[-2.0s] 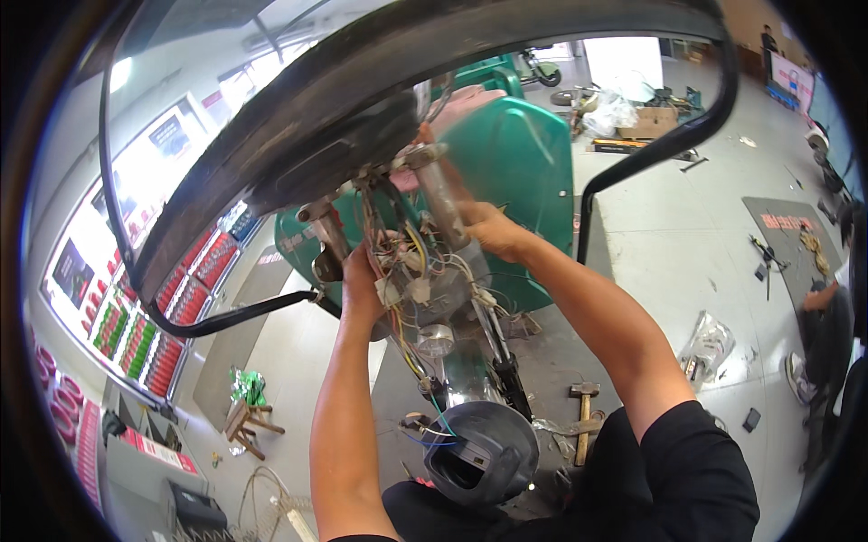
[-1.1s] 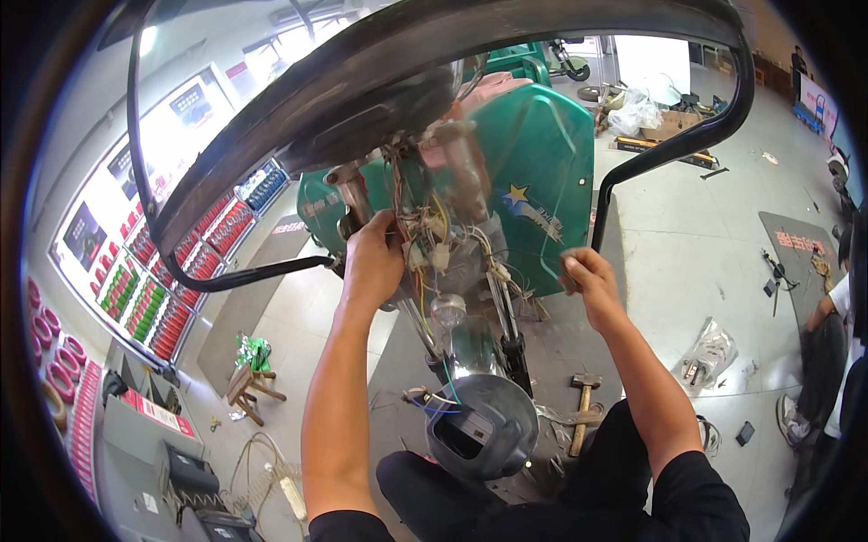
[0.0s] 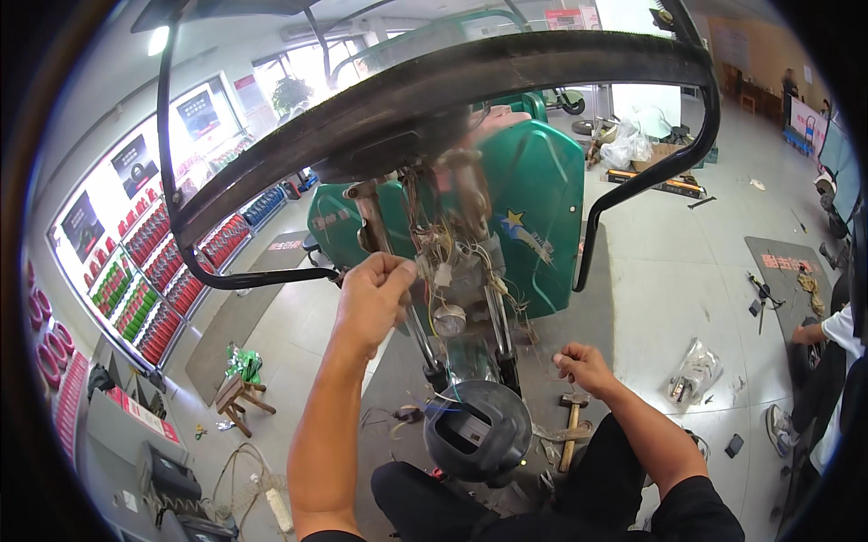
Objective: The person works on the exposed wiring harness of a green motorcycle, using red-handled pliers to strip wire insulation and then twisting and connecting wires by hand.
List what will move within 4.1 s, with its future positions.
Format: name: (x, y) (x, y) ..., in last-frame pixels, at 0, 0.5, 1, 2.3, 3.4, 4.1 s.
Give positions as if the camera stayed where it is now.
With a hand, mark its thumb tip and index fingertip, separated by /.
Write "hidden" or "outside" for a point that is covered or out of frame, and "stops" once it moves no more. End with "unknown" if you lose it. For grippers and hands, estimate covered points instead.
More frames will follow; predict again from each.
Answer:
short yellow wire: hidden hidden hidden (522, 399) (538, 420) hidden
thin dark wire piece: hidden hidden (527, 328) (545, 365) (547, 323) (539, 346)
left hand: (413, 265)/(411, 275) (437, 286)/(446, 288) (441, 300)/(449, 298) (513, 382)/(519, 384) (537, 424)/(538, 400) (490, 333)/(507, 315)
right hand: (556, 357)/(560, 365) (556, 356)/(561, 366) (532, 354)/(526, 353) (567, 319)/(556, 332) (559, 327)/(556, 338) (545, 352)/(535, 353)

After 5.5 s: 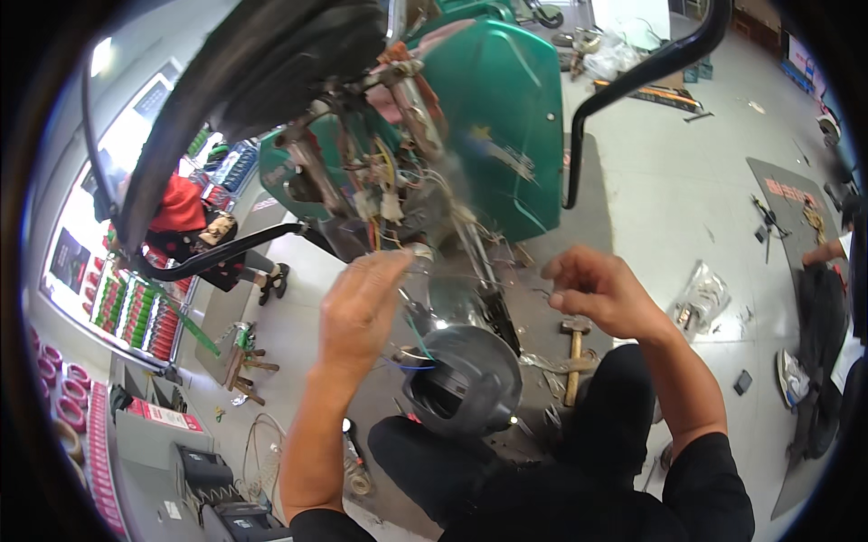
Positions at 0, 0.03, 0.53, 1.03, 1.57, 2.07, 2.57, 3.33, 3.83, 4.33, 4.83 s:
short yellow wire: hidden hidden hidden hidden hidden hidden (485, 298) (482, 295) (480, 294) (471, 279) (463, 264)
thin dark wire piece: (545, 293) (541, 294) (548, 298) (543, 310) hidden hidden hidden hidden hidden hidden hidden
left hand: (397, 283)/(406, 257) (397, 283)/(405, 261) (459, 308)/(465, 288) (478, 328)/(483, 310) (490, 340)/(495, 322) (537, 347)/(532, 337) (432, 312)/(438, 296) (399, 236)/(396, 226) (438, 294)/(438, 273) (474, 301)/(467, 277) (419, 286)/(422, 281)
right hand: (551, 300)/(549, 278) (551, 301)/(549, 279) (553, 310)/(550, 290) (556, 319)/(549, 305) (568, 329)/(567, 318) (571, 333)/(571, 325) (673, 285)/(669, 288) (628, 480)/(627, 485) (639, 403)/(639, 405) (626, 353)/(627, 347) (564, 453)/(564, 441)

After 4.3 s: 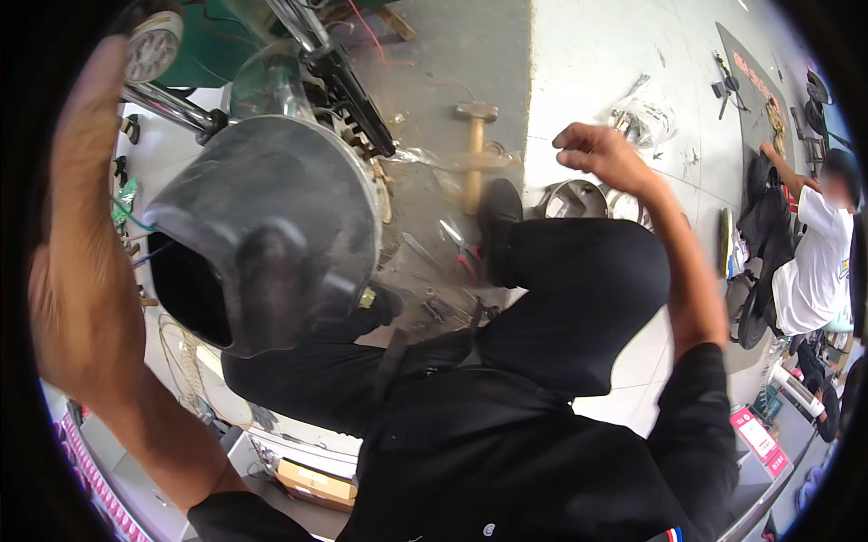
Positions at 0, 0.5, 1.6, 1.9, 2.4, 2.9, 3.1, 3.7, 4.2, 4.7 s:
red-handled scissors: (464, 249) (452, 241) (456, 220) (491, 130) outside outside outside (274, 166) (352, 94) (380, 38)
short yellow wire: (190, 18) outside outside hidden outside hidden hidden hidden outside outside
right hand: (562, 157)/(560, 148) (473, 274)/(471, 257) (462, 243)/(450, 229) (472, 200)/(447, 148) (529, 99)/(477, 21) (428, 49)/(421, 1) (380, 47)/(400, 1) (257, 282)/(297, 21) (260, 249)/(315, 49) (309, 169)/(328, 59)

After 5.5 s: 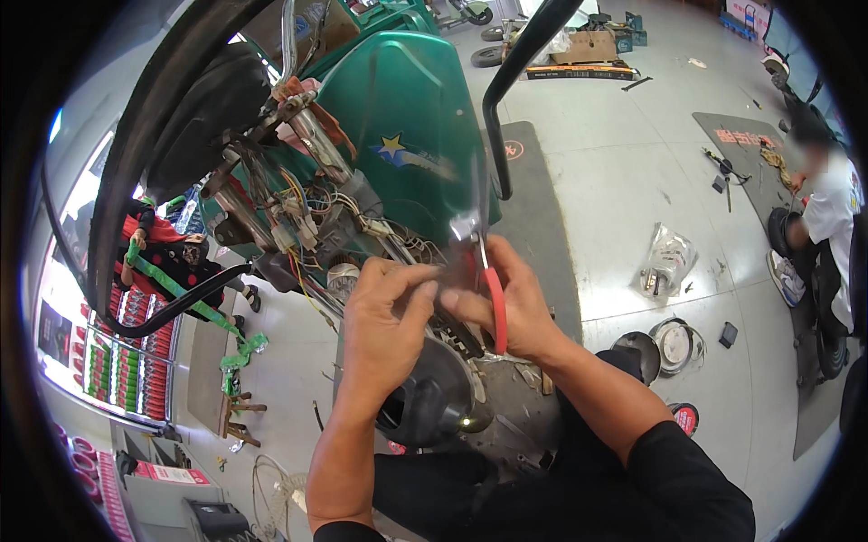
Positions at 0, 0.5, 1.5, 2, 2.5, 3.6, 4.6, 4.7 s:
red-handled scissors: (487, 270) (496, 251) (518, 248) (476, 304) (481, 290) (486, 247) (455, 321) (457, 321)
left hand: (432, 287)/(429, 270) (407, 304)/(387, 254) (475, 296)/(467, 286) (409, 266)/(409, 259) (424, 269)/(423, 259) (457, 291)/(452, 286) (406, 294)/(407, 283) (410, 291)/(412, 282)
right hand: (446, 295)/(457, 246) (475, 279)/(466, 247) (489, 286)/(491, 246) (453, 339)/(462, 282) (454, 322)/(461, 279) (469, 283)/(462, 247) (444, 351)/(451, 291) (446, 349)/(452, 291)

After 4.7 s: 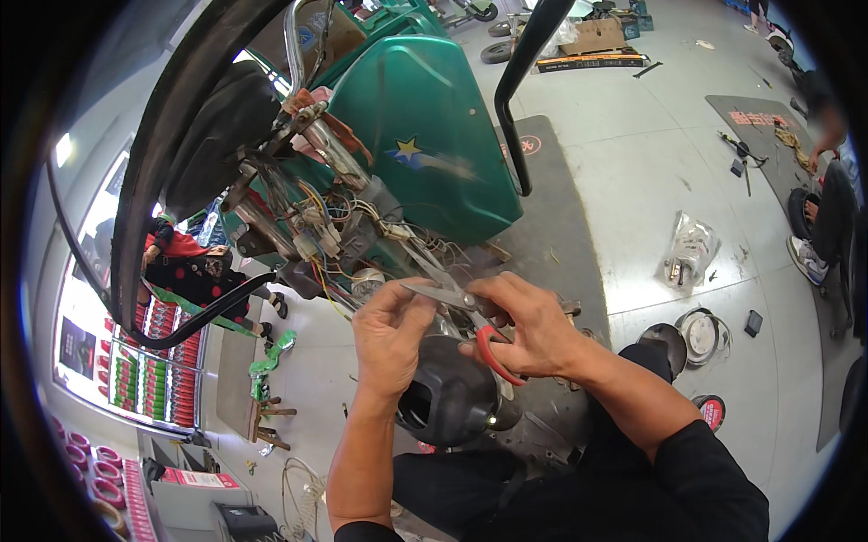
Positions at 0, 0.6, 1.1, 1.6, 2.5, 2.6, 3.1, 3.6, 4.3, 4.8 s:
red-handled scissors: (479, 321) (483, 297) (480, 311) (473, 312) (510, 278) (506, 286) (473, 317) (474, 320) (481, 314) (474, 319)
left hand: (431, 294)/(433, 285) (419, 286)/(421, 284) (420, 287)/(422, 279) (436, 296)/(434, 289) (424, 286)/(426, 284) (424, 288)/(426, 283) (437, 298)/(428, 284) (449, 301)/(435, 290) (407, 287)/(410, 281) (438, 298)/(432, 293)
right hand: (469, 349)/(473, 292) (491, 312)/(486, 278) (466, 343)/(474, 285) (485, 328)/(476, 285) (482, 304)/(486, 275) (476, 313)/(482, 279) (470, 341)/(474, 290) (467, 350)/(471, 308) (465, 342)/(477, 290) (465, 347)/(473, 294)

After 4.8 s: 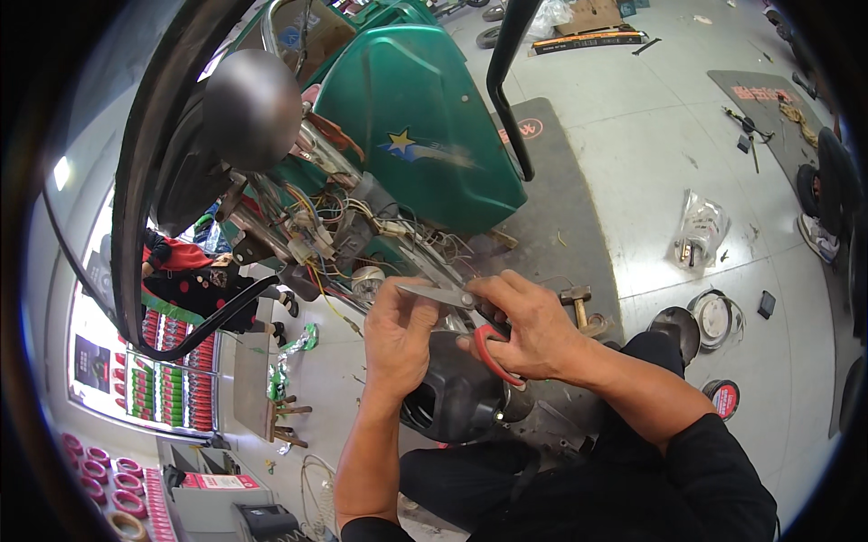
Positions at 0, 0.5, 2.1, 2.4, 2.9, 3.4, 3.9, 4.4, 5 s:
red-handled scissors: (475, 316) (472, 314) (486, 300) (499, 288) (494, 295) (489, 300) (491, 293) (496, 273) (488, 306)
left hand: (435, 296)/(430, 290) (439, 295)/(436, 285) (424, 282)/(428, 276) (417, 291)/(419, 269) (428, 294)/(422, 282) (424, 292)/(421, 286) (438, 302)/(430, 284) (453, 305)/(446, 292) (421, 288)/(419, 277)
right hand: (467, 345)/(473, 290) (467, 344)/(471, 283) (470, 326)/(480, 271) (472, 314)/(475, 270) (469, 324)/(471, 276) (466, 329)/(467, 281) (465, 323)/(464, 273) (467, 308)/(468, 255) (468, 331)/(472, 281)

